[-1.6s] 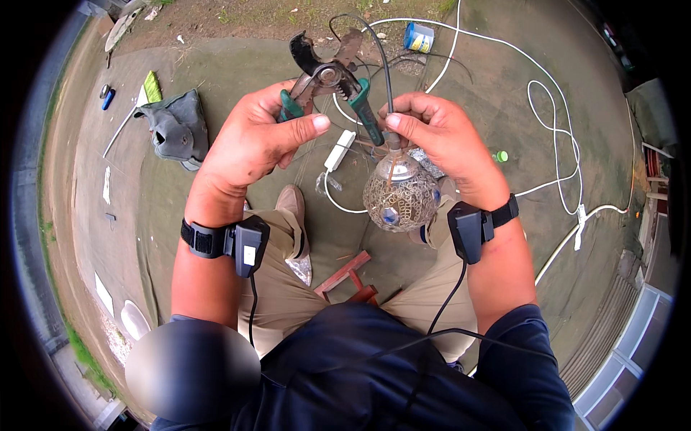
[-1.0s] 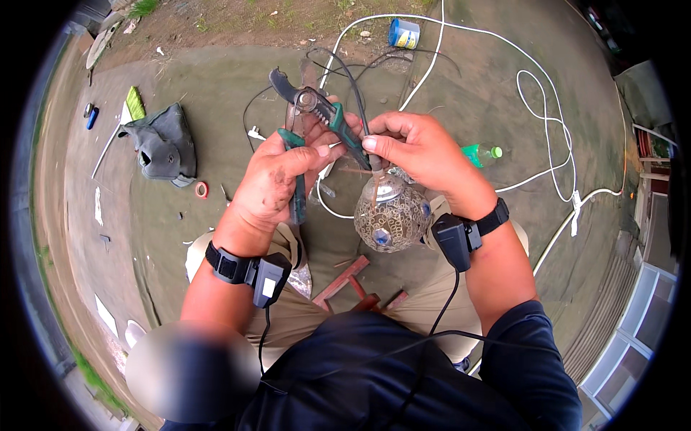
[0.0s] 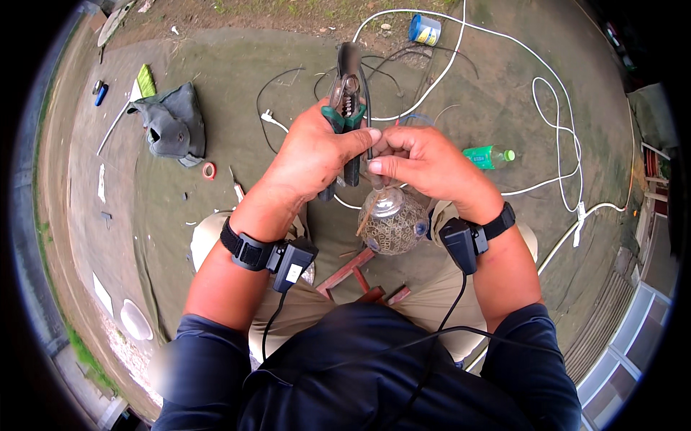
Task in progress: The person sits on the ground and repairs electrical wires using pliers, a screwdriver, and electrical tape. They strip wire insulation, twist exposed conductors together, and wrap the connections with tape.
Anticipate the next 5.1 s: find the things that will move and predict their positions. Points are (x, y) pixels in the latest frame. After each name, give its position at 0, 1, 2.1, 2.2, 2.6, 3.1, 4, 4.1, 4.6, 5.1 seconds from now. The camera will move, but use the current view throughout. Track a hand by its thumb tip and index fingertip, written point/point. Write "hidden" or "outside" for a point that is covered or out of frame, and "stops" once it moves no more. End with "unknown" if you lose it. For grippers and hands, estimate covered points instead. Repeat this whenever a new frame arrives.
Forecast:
green-handled cutting pliers: (348, 102) (304, 84) (359, 133) (359, 133) (362, 132) (365, 132) (228, 90) (224, 91) (219, 97) (207, 96)
silver wire-mesh globe lamp: (393, 221) (387, 188) (438, 178) (438, 177) (441, 174) (445, 172) (457, 126) (455, 127) (449, 122) (428, 114)
black electrical cable: (368, 108) (339, 78) (340, 88) (339, 88) (345, 79) (343, 78) (274, 163) stops
left hand: (371, 128)/(363, 116) (348, 102)/(341, 91) (333, 160)/(357, 118) (334, 159)/(356, 118) (350, 157)/(353, 124) (358, 159)/(349, 132) (271, 92)/(258, 82) (265, 94)/(254, 85) (251, 96)/(242, 90) (240, 93)/(234, 87)
right hand: (375, 167)/(375, 164) (391, 140)/(390, 130) (422, 136)/(425, 129) (424, 135)/(426, 129) (431, 131)/(433, 127) (435, 129)/(436, 125) (465, 106)/(467, 106) (464, 108)/(465, 109) (460, 112)/(461, 113) (398, 121)/(399, 120)

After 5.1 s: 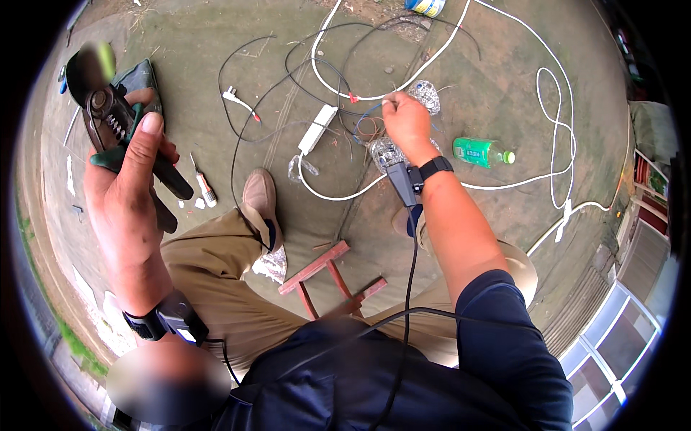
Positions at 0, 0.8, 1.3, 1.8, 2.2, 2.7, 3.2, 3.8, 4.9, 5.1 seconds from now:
green-handled cutting pliers: (113, 127) (86, 162) (76, 186) (61, 226) (60, 237) outside outside hidden (311, 243) (303, 262)
black electrical cable: (234, 159) (234, 187) (231, 180) (231, 180) (233, 184) (277, 183) (405, 288) (256, 136) (475, 189) (483, 189)
strip of red electrical tape: (353, 97) (353, 97) (353, 97) (353, 97) (353, 97) (351, 68) (329, 79) (298, 98) (317, 111) (312, 114)
left hand: (153, 114)/(153, 98) (114, 144)/(121, 125) (119, 139)/(127, 115) (118, 146)/(126, 115) (120, 149)/(124, 116) (185, 138)/(179, 103) (370, 256)/(365, 201) (181, 68)/(202, 30) (301, 249)/(305, 241) (299, 194)/(298, 188)
right hand: (384, 105)/(385, 104) (260, 236)/(266, 228) (261, 243)/(263, 234) (261, 242)/(263, 228) (281, 233)/(279, 227) (331, 173)/(327, 165) (465, 243)/(431, 210) (304, 194)/(301, 177) (545, 74)/(465, 42) (573, 87)/(501, 29)

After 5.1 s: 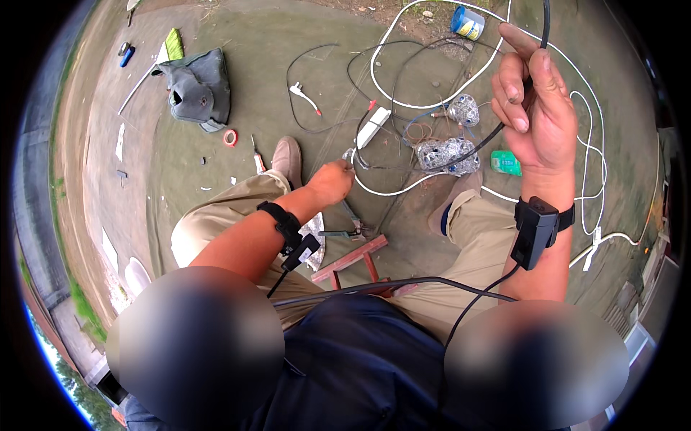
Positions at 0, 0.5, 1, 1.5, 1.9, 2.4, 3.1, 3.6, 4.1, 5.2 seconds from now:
black electrical cable: (497, 131) (399, 145) (402, 89) (414, 136) (411, 146) (421, 166) (424, 164) (425, 166) (447, 169) (444, 158)
strip of red electrical tape: (371, 106) outside (408, 26) (385, 61) (378, 70) (367, 74) (347, 59) (337, 57) (207, 22) (291, 70)
left hand: (351, 177)/(350, 174) (268, 53)/(285, 49) (391, 117)/(400, 116) (387, 79)/(379, 67) (368, 67)/(373, 67) (345, 56)/(351, 55) (291, 35)/(299, 34) (275, 31)/(283, 28) (181, 36)/(189, 35) (294, 50)/(291, 59)
right hand: (546, 55)/(496, 27) (512, 53)/(501, 51) (419, 55)/(395, 53) (398, 87)/(386, 85) (399, 80)/(384, 91) (404, 87)/(388, 109) (406, 84)/(386, 104) (408, 90)/(388, 113) (445, 87)/(422, 106) (429, 95)/(411, 97)

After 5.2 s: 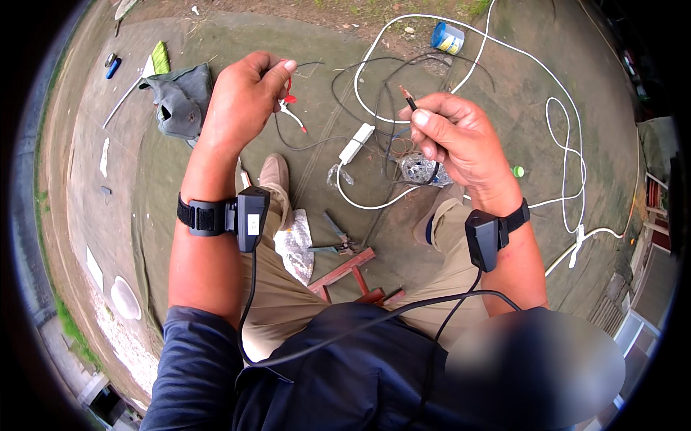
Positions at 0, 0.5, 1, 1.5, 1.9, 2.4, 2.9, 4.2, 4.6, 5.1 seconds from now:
black electrical cable: (435, 170) (436, 170) (439, 168) (436, 166) (404, 122) (399, 123) (383, 123) (382, 108) (389, 114) (401, 123)
strip of red electrical tape: (288, 88) (284, 62) (277, 79) (290, 83) (300, 87) stops
left hand: (291, 68)/(287, 77) (268, 76)/(276, 68) (274, 63)/(266, 72) (274, 56)/(270, 53) (380, 99)/(381, 140) (375, 106)/(377, 130) (370, 126)/(359, 122) (369, 109)/(379, 122) (378, 121)/(383, 126) (385, 131)/(381, 128)
right hand: (421, 113)/(404, 115) (422, 111)/(407, 111) (428, 105)/(414, 107) (419, 108)/(408, 108) (398, 128)/(396, 121) (397, 128)/(393, 120) (388, 128)/(386, 130) (391, 114)/(391, 105) (394, 118)/(386, 113) (393, 125)/(384, 118)

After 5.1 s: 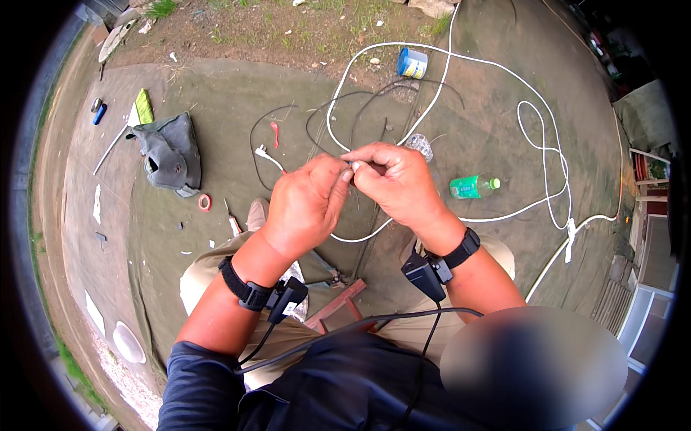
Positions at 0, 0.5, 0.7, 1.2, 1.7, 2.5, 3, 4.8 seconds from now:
black electrical cable: (362, 165) (361, 168) (361, 170) (354, 168) (349, 203) (343, 204) (347, 211) (340, 216)
left hand: (347, 175)/(343, 172) (346, 178)/(341, 175) (347, 179)/(341, 177) (340, 174)/(346, 181) (339, 176)/(341, 190) (344, 170)/(338, 181) (343, 172)/(336, 176) (339, 184)/(339, 195)
right hand: (355, 168)/(347, 162) (354, 171)/(350, 164) (354, 172)/(350, 164) (358, 169)/(353, 162) (355, 175)/(352, 168) (355, 164)/(349, 165) (354, 163)/(350, 165) (366, 202)/(386, 202)

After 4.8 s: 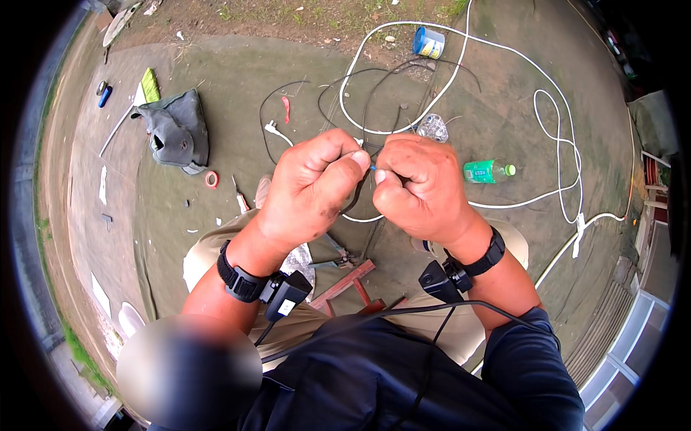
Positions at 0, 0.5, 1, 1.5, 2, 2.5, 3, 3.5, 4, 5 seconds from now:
black electrical cable: (357, 194) (354, 188) (360, 205) (360, 198) (359, 199) (358, 212) (358, 215) (358, 200) (359, 190) (350, 192)
left hand: (357, 159)/(357, 171) (343, 141)/(348, 157) (353, 148)/(356, 171) (350, 143)/(352, 165) (347, 141)/(351, 163) (352, 159)/(355, 179) (345, 157)/(352, 169) (342, 142)/(347, 162) (342, 144)/(353, 161) (340, 145)/(340, 155)
right hand: (386, 179)/(408, 181) (387, 154)/(389, 151) (364, 159)/(361, 177) (379, 147)/(385, 175) (367, 152)/(366, 150) (367, 174)/(377, 177) (359, 177)/(377, 184) (360, 165)/(375, 176) (383, 149)/(372, 157) (360, 165)/(354, 161)

